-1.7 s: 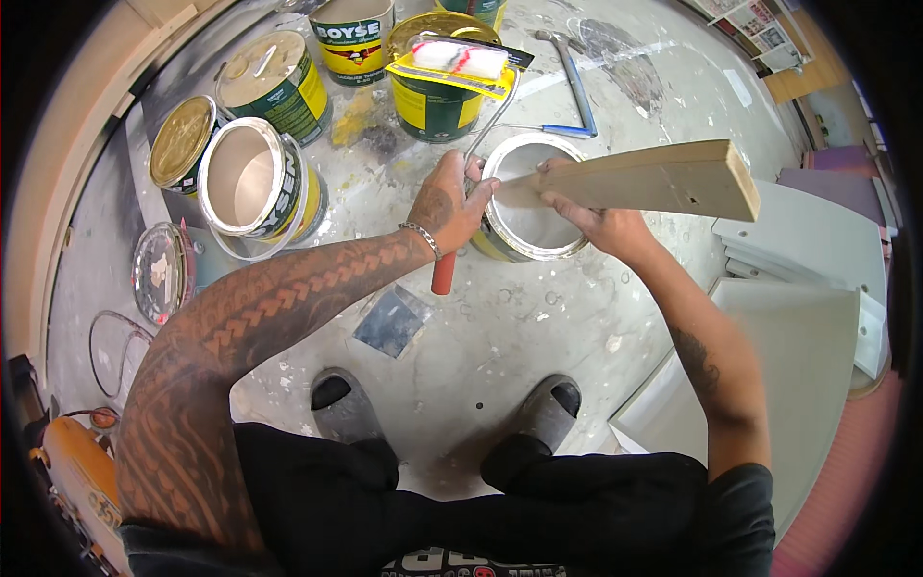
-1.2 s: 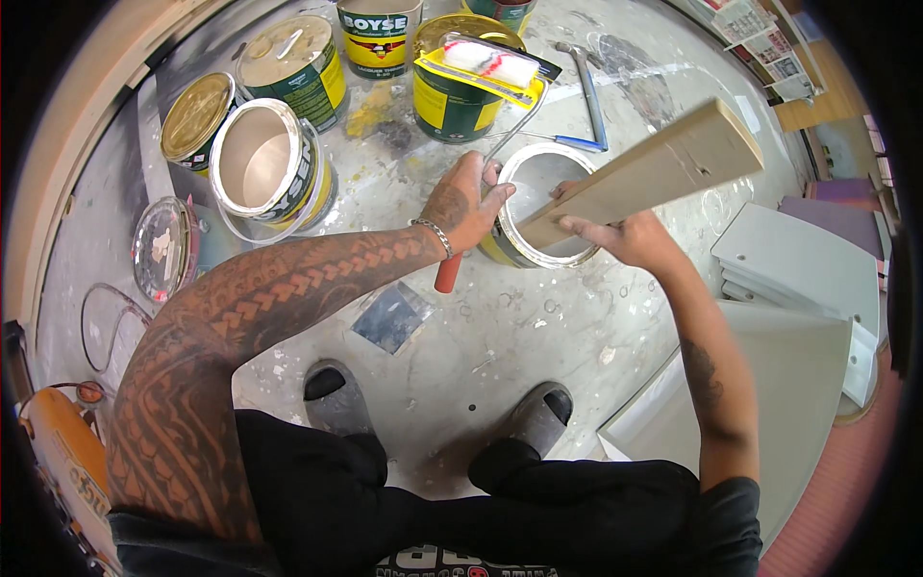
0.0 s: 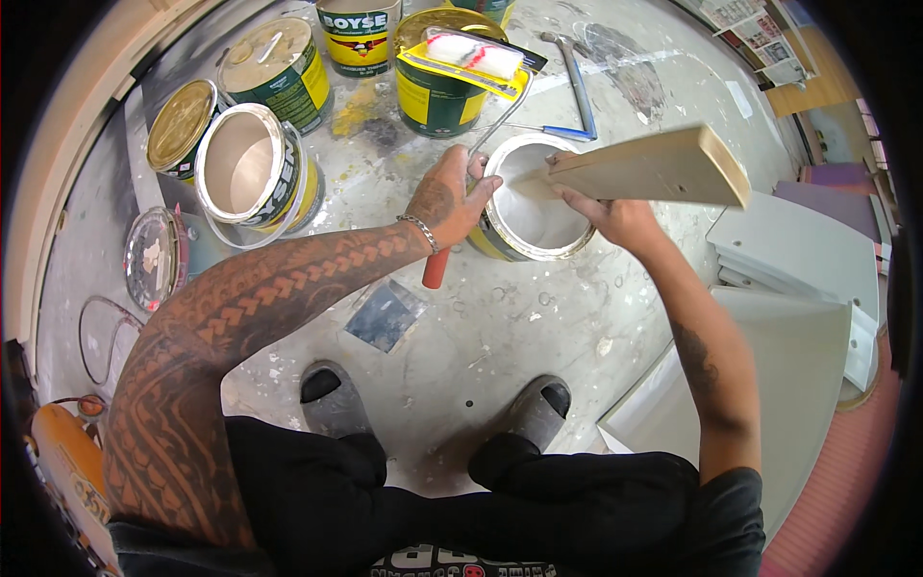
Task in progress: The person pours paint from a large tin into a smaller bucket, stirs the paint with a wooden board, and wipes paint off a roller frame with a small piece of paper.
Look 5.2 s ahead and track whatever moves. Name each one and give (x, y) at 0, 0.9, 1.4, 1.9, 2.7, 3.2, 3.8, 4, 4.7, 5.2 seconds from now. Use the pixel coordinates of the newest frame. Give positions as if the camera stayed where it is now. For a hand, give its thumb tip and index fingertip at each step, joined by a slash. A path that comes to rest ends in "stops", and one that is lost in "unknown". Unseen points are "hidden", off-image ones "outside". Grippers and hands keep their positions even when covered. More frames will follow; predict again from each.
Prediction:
long wooden board: (632, 169) (619, 145) (627, 162) (610, 129) (614, 144) (639, 154) (625, 165) (623, 183) (626, 179) (621, 154)

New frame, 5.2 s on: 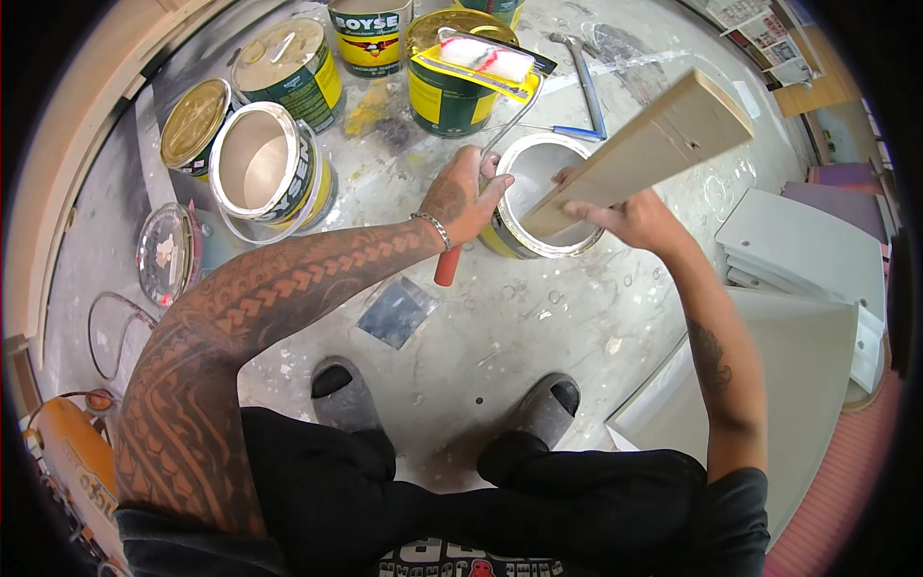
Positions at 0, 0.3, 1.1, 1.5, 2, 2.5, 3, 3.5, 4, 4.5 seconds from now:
long wooden board: (635, 156) (638, 162) (640, 182) (639, 164) (624, 142) (620, 144) (648, 151) (632, 161) (644, 137) (610, 133)
right hand: (578, 200)/(570, 169) (577, 205)/(567, 175) (573, 198)/(566, 167) (568, 208)/(560, 180) (569, 192)/(569, 175) (567, 188)/(568, 169) (573, 181)/(577, 167) (566, 189)/(568, 163) (568, 180)/(567, 157) (561, 179)/(565, 159)

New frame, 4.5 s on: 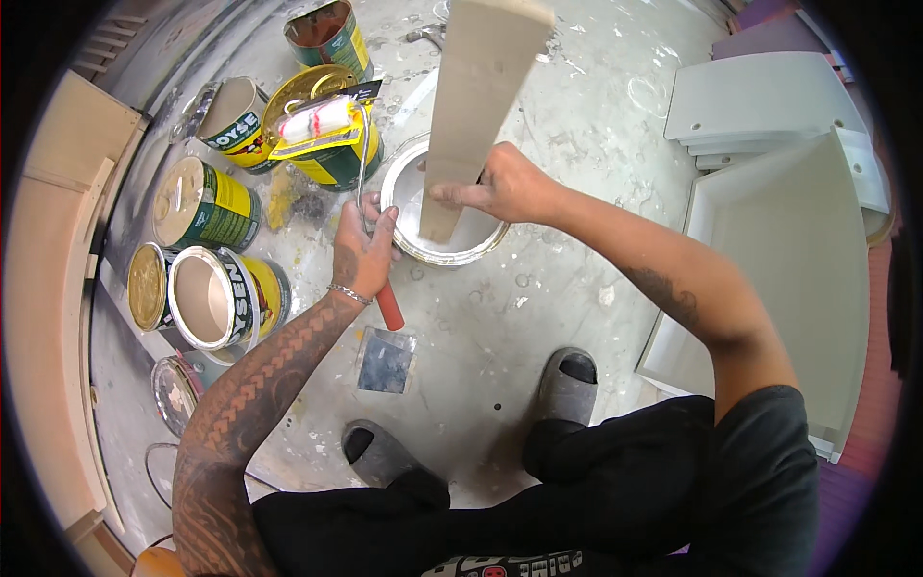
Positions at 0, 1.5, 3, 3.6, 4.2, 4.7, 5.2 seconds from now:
long wooden board: (469, 108) (457, 90) (458, 117) (495, 116) (504, 120) (502, 109) (520, 146)
right hand: (444, 180)/(442, 158) (433, 178)/(437, 157) (451, 186)/(455, 166) (449, 182)/(453, 159) (456, 184)/(458, 160) (455, 184)/(451, 167) (465, 185)/(452, 164)

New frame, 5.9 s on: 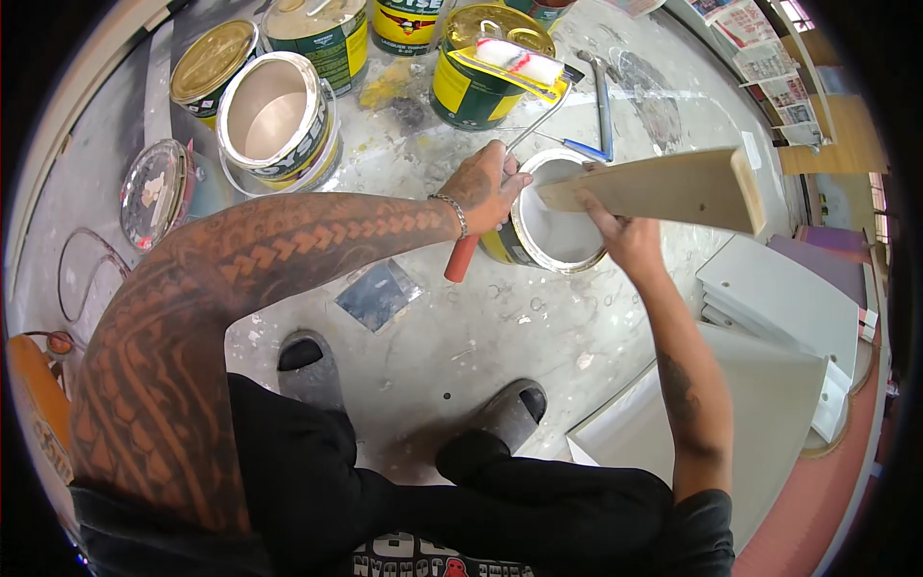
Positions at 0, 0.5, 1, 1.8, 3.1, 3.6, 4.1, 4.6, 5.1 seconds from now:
long wooden board: (649, 189) (643, 191) (642, 209) (643, 196) (653, 176) (696, 181) (739, 190) (744, 191) (731, 186)
right hand: (585, 194)/(587, 175) (574, 206)/(576, 180) (570, 211)/(571, 188) (591, 212)/(591, 188) (579, 210)/(580, 184) (682, 175)/(679, 152) (782, 178)/(768, 160) (784, 180)/(766, 161) (754, 169)/(743, 151)

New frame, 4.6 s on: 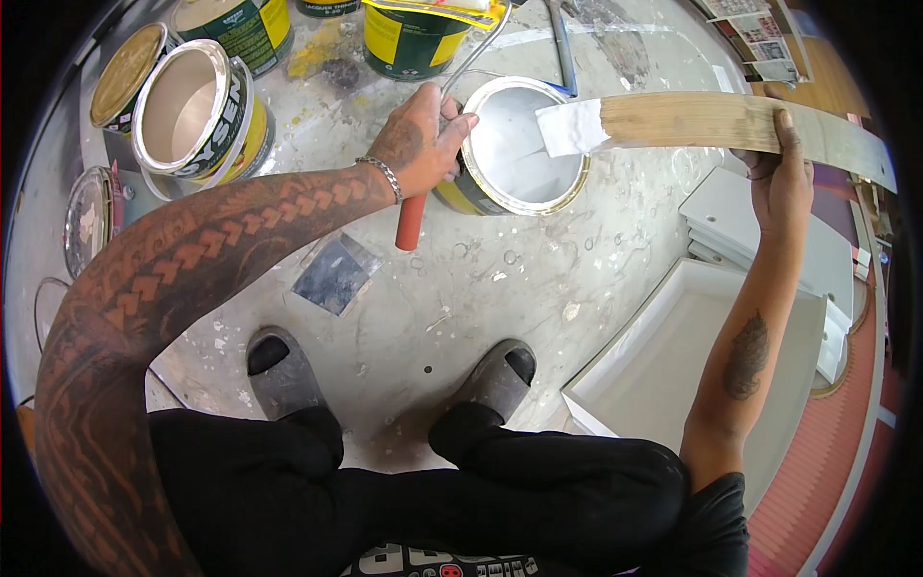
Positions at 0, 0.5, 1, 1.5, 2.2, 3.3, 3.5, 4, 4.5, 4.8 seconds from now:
long wooden board: (733, 121) (719, 115) (717, 120) (718, 145) (715, 148) (649, 133) (658, 166) (649, 131) (635, 134) (636, 151)
paint roller with red handle and yellow label: (450, 84) (446, 89) (425, 116) (441, 140) (442, 136) (436, 123) (440, 122) (451, 125) (440, 121) (442, 120)
open tin of white paint: (518, 147) (521, 150) (514, 168) (519, 192) (518, 189) (514, 174) (515, 173) (521, 181) (515, 172) (517, 171)
left hand: (471, 119)/(446, 116) (470, 124)/(444, 122) (452, 167)/(435, 147) (455, 197)/(444, 160) (455, 191)/(445, 157) (456, 173)/(442, 145) stops
right hand: (778, 109)/(754, 89) (744, 96)/(728, 77) (729, 107)/(722, 75) (723, 155)/(727, 85) (714, 162)/(717, 95) (546, 171)/(553, 140) (556, 161)/(559, 133) (550, 156)/(554, 134) (544, 164)/(553, 136) (551, 166)/(554, 133)

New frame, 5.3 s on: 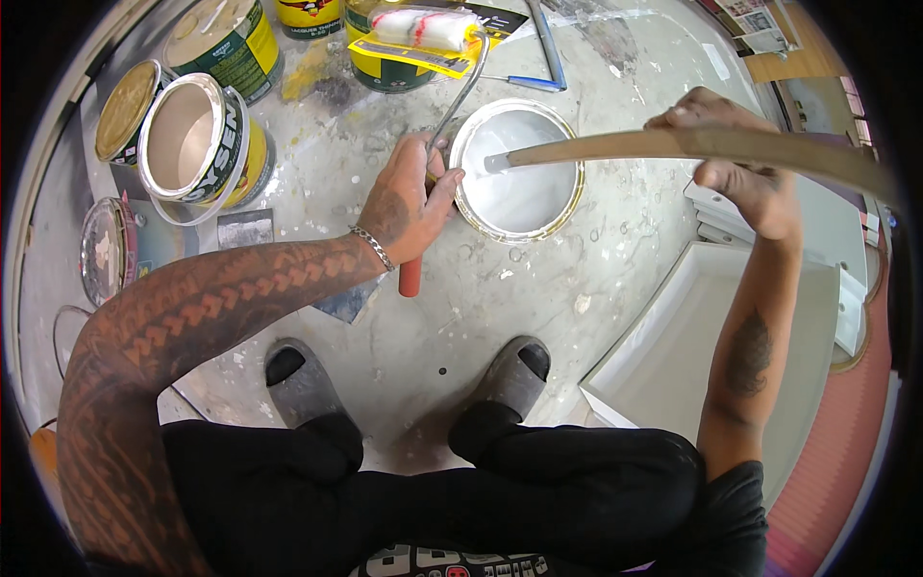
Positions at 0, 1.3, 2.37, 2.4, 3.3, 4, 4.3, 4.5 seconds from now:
long wooden board: (699, 143) (721, 198) (697, 198) (693, 198) (719, 183) (693, 149) (657, 129) (634, 126)
paint roller with red handle and yellow label: (440, 127) (464, 136) (469, 146) (471, 147) (477, 146) (469, 139) (466, 124) (445, 120)
open tin of white paint: (516, 169) (528, 183) (527, 193) (529, 195) (532, 196) (527, 186) (526, 171) (511, 156)
left hand: (458, 175)/(443, 145) (467, 186)/(456, 152) (470, 199)/(463, 154) (470, 200)/(464, 155) (472, 200)/(467, 156) (464, 188)/(456, 151) (463, 178)/(449, 145) (453, 168)/(435, 153)
right hand: (694, 157)/(674, 108) (750, 252)/(713, 171) (660, 246)/(625, 192) (646, 246)/(612, 196) (710, 234)/(676, 171) (642, 182)/(620, 137) (587, 157)/(576, 123) (556, 155)/(549, 121)

